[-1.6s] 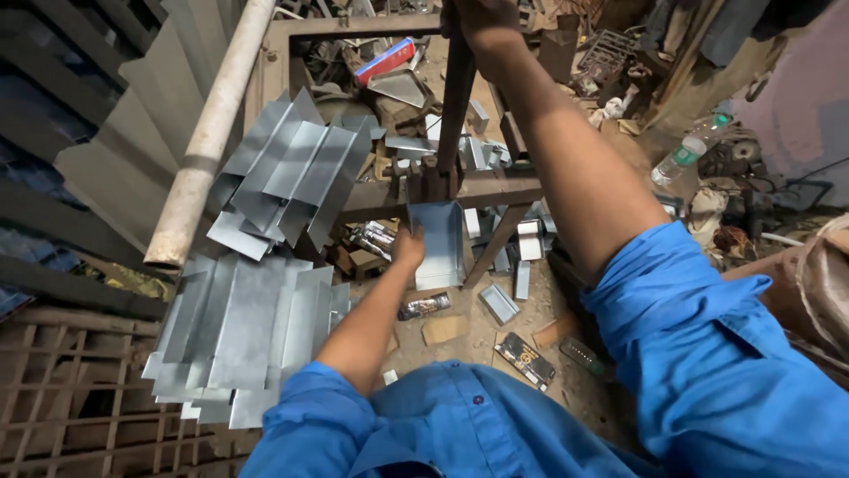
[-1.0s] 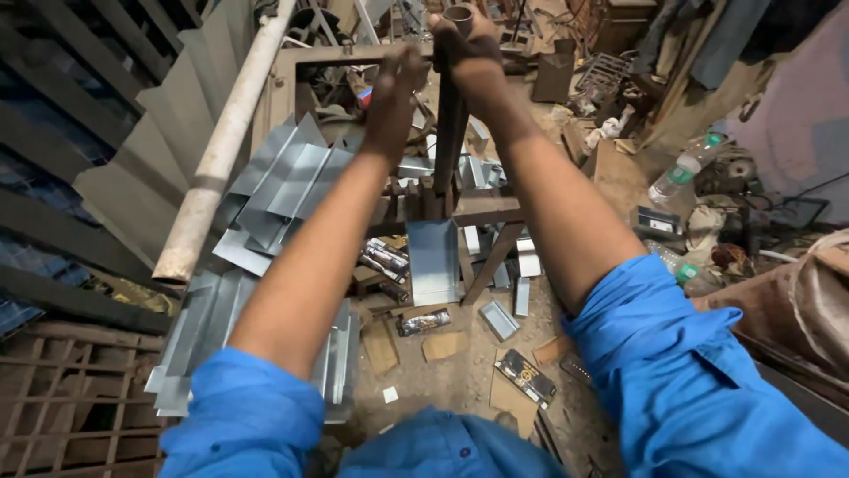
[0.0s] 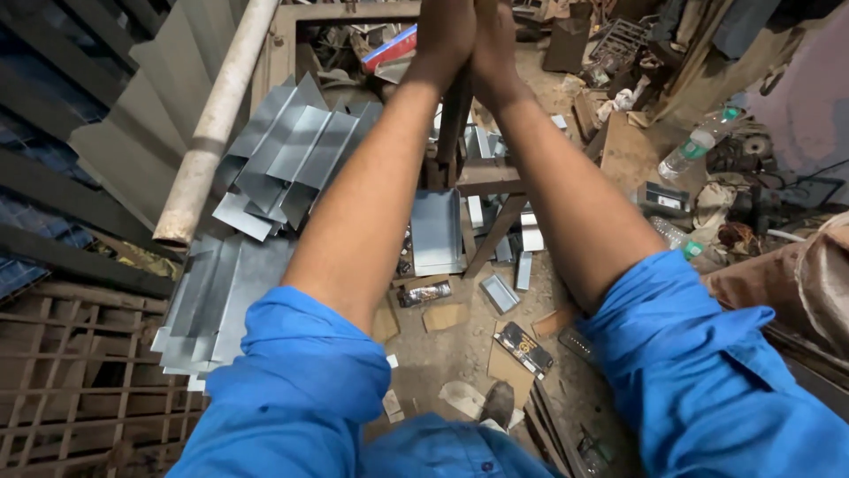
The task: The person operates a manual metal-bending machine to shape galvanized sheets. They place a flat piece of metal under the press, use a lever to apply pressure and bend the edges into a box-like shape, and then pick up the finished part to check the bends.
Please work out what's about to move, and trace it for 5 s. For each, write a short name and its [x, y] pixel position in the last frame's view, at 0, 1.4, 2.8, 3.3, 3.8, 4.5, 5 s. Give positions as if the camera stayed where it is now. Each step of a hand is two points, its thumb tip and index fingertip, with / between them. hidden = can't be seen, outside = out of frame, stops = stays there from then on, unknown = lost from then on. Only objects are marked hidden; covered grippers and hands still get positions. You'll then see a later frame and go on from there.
rusty steel pipe lever: [459, 90] [457, 157] [461, 160] [457, 163] [455, 164] [463, 191] [462, 194]
galvanized metal box tray: [436, 231] [436, 231] [436, 235] [429, 251] [429, 251] [429, 251] [438, 235]
left hand: outside [404, 147]/[414, 124] [414, 204]/[407, 217] [422, 111]/[445, 108] [485, 127]/[506, 135] [446, 175]/[474, 165] [410, 202]/[407, 221]
right hand: outside/[465, 5] [477, 119]/[457, 127] [460, 119]/[456, 148] [464, 117]/[461, 138] [471, 133]/[469, 150] [465, 182]/[464, 195] [469, 178]/[456, 199]

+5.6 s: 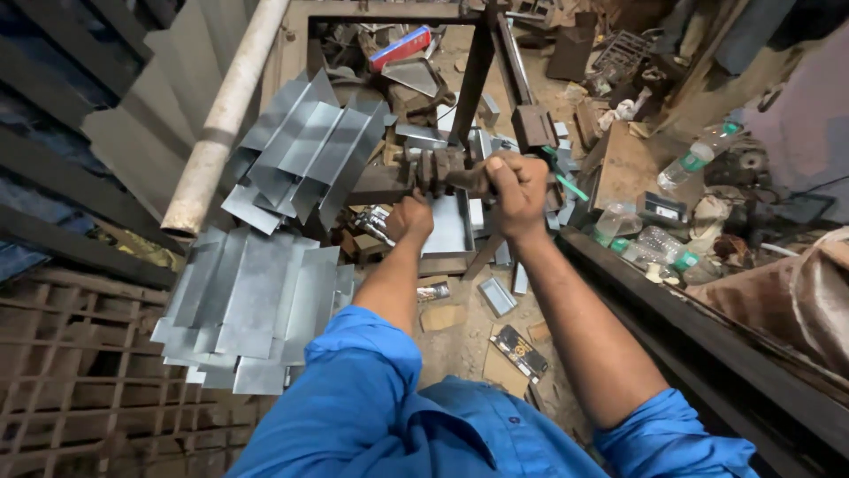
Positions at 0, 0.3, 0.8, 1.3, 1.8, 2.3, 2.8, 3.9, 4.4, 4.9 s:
rusty steel pipe lever: [478, 178] [482, 176] [484, 180] [483, 197] [486, 190] [491, 161] [489, 115] [482, 81] [485, 70] [485, 72]
galvanized metal box tray: [446, 223] [449, 218] [455, 235] [455, 235] [455, 235] [455, 221] [458, 213] [457, 200] [461, 194] [462, 192]
left hand: [418, 188]/[416, 209] [423, 180]/[416, 200] [522, 176]/[527, 167] [519, 210]/[522, 191] [543, 220]/[539, 200] [557, 148]/[539, 157] [564, 56]/[548, 81] outside outside outside
right hand: [495, 163]/[482, 187] [498, 165]/[481, 182] [492, 167]/[488, 187] [486, 202]/[484, 217] [497, 220]/[503, 186] [435, 268]/[436, 246] [448, 252]/[445, 243] [453, 241]/[454, 228] stops

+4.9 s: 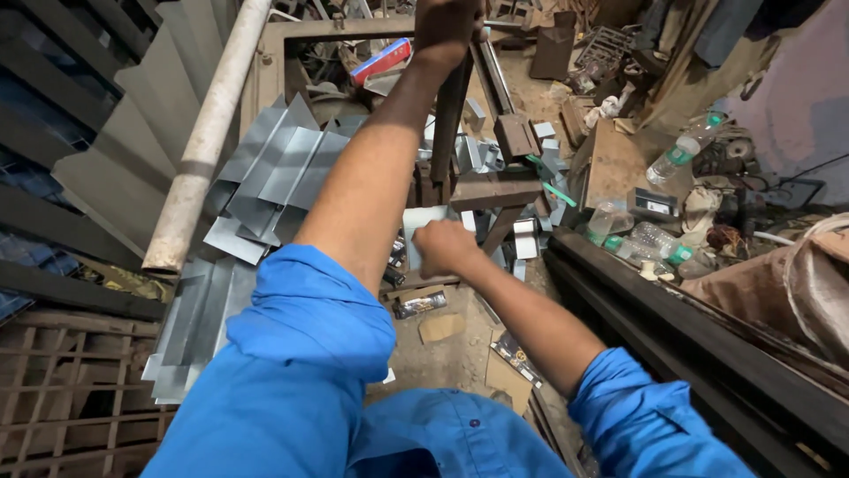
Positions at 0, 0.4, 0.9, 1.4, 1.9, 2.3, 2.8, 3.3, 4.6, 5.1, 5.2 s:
rusty steel pipe lever: [451, 98] [452, 100] [453, 125] [450, 239] [458, 248] stops
galvanized metal box tray: [426, 235] [427, 236] [432, 307] [503, 278] [490, 303] [471, 309] [421, 316] [389, 300] [402, 304] [402, 304] [408, 310]
left hand: outside/[476, 14] outside/[476, 15] [491, 45]/[489, 64] [498, 285]/[486, 280] [480, 330]/[461, 308] [457, 331]/[452, 313] [413, 345]/[399, 323] [380, 332]/[372, 311] [397, 340]/[385, 311] [394, 335]/[391, 315] [398, 336]/[396, 320]
right hand: [429, 275]/[430, 255] [430, 271]/[432, 255] [431, 332]/[441, 305] [477, 337]/[482, 329] [478, 363]/[474, 357] [481, 367]/[492, 330] [462, 354]/[466, 323] [438, 341]/[437, 312] [441, 337]/[438, 316] [447, 334]/[440, 318] [449, 335]/[441, 320]

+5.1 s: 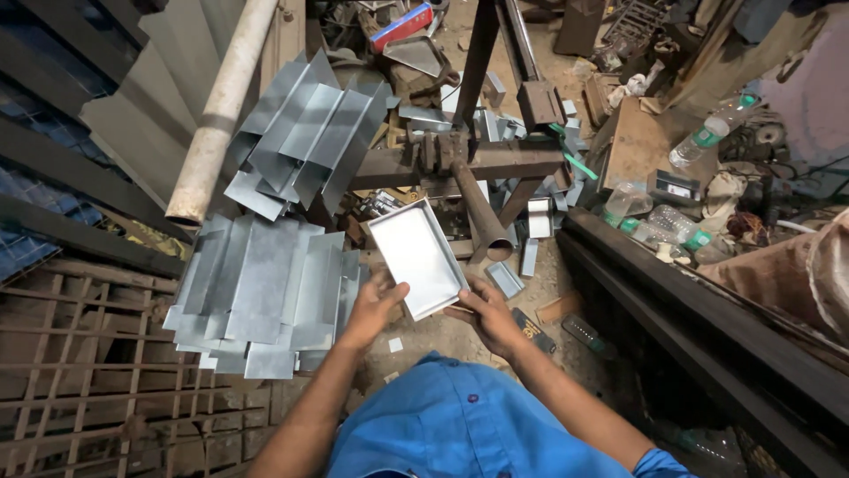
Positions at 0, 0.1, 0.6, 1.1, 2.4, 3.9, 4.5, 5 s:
galvanized metal box tray: [418, 259] [424, 266] [520, 340] [560, 413] hidden hidden hidden hidden
left hand: [409, 288]/[406, 272] [412, 290]/[410, 277] [426, 289]/[425, 285] [413, 302]/[414, 300] [413, 308]/[413, 305] [302, 195]/[287, 180] [299, 190]/[282, 185] [299, 183]/[284, 190]
right hand: [461, 291]/[454, 277] [463, 292]/[455, 279] [533, 347]/[537, 344] [585, 387]/[588, 385] [533, 265]/[531, 257] [438, 259]/[462, 230] [354, 189]/[365, 183] [324, 168]/[363, 166]

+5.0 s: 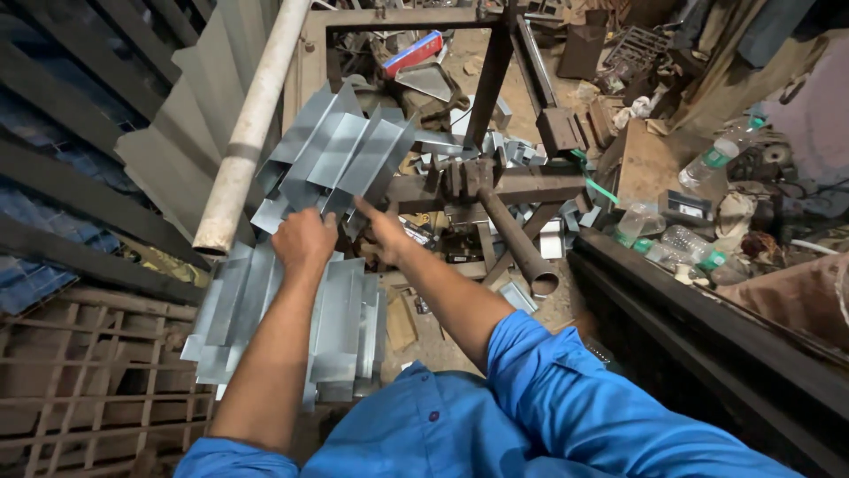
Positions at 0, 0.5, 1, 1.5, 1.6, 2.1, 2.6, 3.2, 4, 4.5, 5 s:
rusty steel pipe lever: [515, 239] [515, 239] [515, 239] [515, 239] [515, 239] [515, 239] [515, 239] [515, 239] [515, 239] [510, 233] [517, 183]
galvanized sheet with folded sides: [377, 170] [377, 168] [390, 201] [422, 250] [422, 251] [422, 253] [428, 252] [438, 265] [448, 276] [439, 285] [444, 286]
left hand: [332, 216]/[316, 222] [332, 214]/[318, 222] [331, 215]/[318, 222] [330, 216]/[318, 223] [329, 216]/[319, 222] [328, 216]/[318, 222] [330, 226]/[318, 232] [403, 273]/[413, 273] [421, 281]/[425, 282] [420, 282]/[422, 281] [422, 279]/[418, 281]
right hand: [355, 201]/[389, 197] [361, 210]/[385, 197] [398, 253]/[401, 221] [445, 308]/[432, 270] [447, 312]/[432, 274] [448, 314]/[435, 275] [452, 307]/[439, 274] [483, 313]/[445, 304] [507, 311]/[487, 299] [517, 292]/[515, 264] [532, 172]/[526, 171]

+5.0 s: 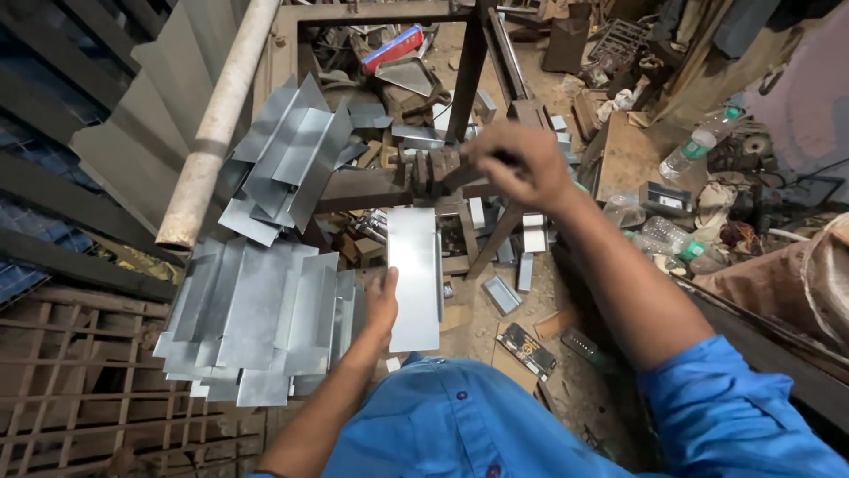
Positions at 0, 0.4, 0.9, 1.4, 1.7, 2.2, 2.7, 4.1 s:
rusty steel pipe lever: [471, 171] [468, 103] [465, 53] [459, 45] [456, 42] [455, 50] [459, 61] [454, 61]
galvanized sheet with folded sides: [415, 278] [430, 277] [443, 259] [448, 252] [448, 249] [447, 247] stops
left hand: [392, 270]/[390, 273] [408, 266]/[404, 270] [418, 251]/[419, 251] [426, 247]/[423, 243] [426, 245]/[421, 242] [426, 245]/[424, 242] [426, 248]/[425, 242] [427, 240]/[419, 233]
right hand: [482, 160]/[478, 158] [483, 25]/outside [448, 50]/[455, 69] [447, 44]/outside [444, 42]/outside [445, 48]/[474, 0] [445, 52]/[473, 16] [440, 53]/[471, 12]

